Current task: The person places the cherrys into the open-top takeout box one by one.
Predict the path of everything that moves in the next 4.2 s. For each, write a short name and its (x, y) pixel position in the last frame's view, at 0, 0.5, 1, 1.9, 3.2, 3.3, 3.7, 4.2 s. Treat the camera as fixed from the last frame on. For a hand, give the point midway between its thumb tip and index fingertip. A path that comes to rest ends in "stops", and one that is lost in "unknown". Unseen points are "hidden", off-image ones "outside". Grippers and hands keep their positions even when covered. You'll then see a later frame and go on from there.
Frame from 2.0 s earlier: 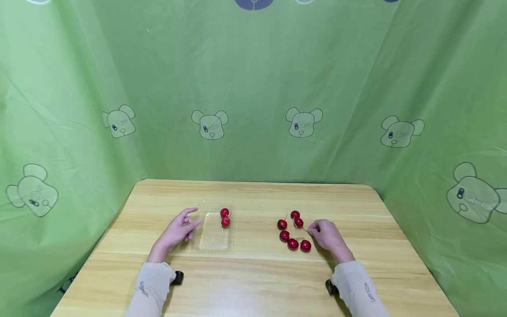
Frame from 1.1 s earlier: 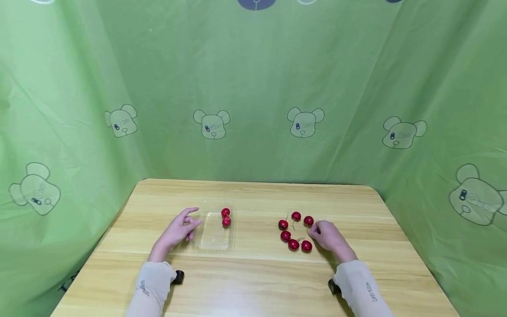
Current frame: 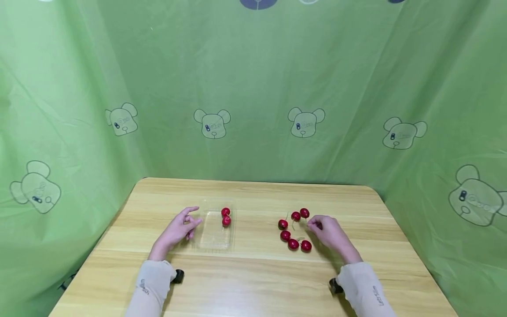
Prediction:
red cherry: (304, 213) (300, 212) (297, 211) (281, 220) (247, 220) (244, 220) (235, 220) (228, 222)
right hand: (319, 225) (316, 224) (315, 221) (303, 217) (269, 216) (266, 216) (257, 217) (249, 218)

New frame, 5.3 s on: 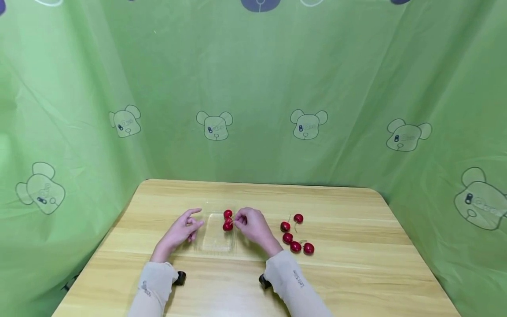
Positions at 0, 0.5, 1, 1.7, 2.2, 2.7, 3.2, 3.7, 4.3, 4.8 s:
right hand: (247, 221) (246, 223) (245, 223) (245, 223) (245, 222) (245, 222) (246, 222) (248, 221) (267, 219) (294, 220)

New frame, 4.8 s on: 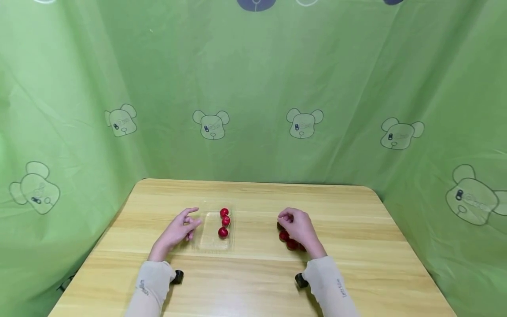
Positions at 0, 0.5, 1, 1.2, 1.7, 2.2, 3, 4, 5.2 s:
red cherry: (294, 216) (294, 216) (294, 216) (295, 216) (292, 214) (292, 215) (290, 209) (286, 205) (266, 209)
right hand: (290, 218) (302, 221) (304, 224) (303, 225) (305, 225) (306, 225) (308, 217) (306, 214) (287, 215)

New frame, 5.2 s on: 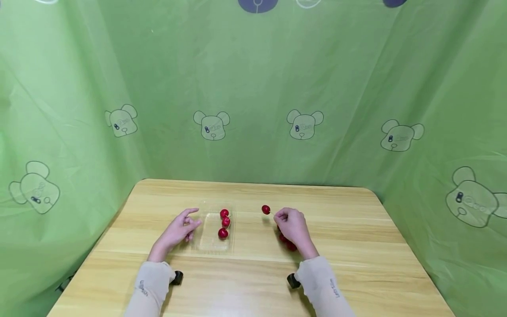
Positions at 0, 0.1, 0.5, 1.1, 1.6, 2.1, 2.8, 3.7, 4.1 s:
red cherry: (266, 210) (264, 209) (255, 212) (247, 218) (240, 224) (230, 229) (223, 234) (223, 240) (223, 240)
right hand: (287, 216) (285, 217) (276, 219) (270, 223) (264, 228) (255, 232) (248, 234) (245, 233) (243, 234)

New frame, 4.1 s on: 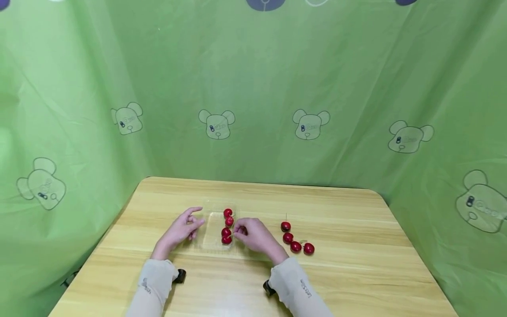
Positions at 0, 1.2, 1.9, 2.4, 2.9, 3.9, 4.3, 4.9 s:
right hand: (247, 234) (245, 234) (248, 233) (253, 229) (270, 229) (318, 232) (319, 238) (318, 241)

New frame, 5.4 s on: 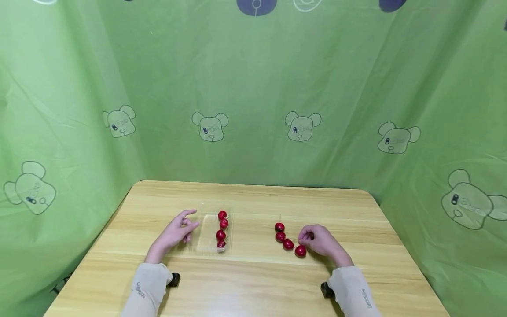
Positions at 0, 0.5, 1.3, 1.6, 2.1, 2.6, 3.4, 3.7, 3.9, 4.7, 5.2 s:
red cherry: (288, 245) (287, 239) (283, 234) (281, 232) (276, 226) (264, 221) (241, 213) (232, 212) (225, 212) (216, 211) (215, 213)
right hand: (312, 239) (312, 238) (309, 231) (307, 229) (302, 224) (290, 219) (266, 211) (256, 209) (250, 209) (240, 210) (239, 211)

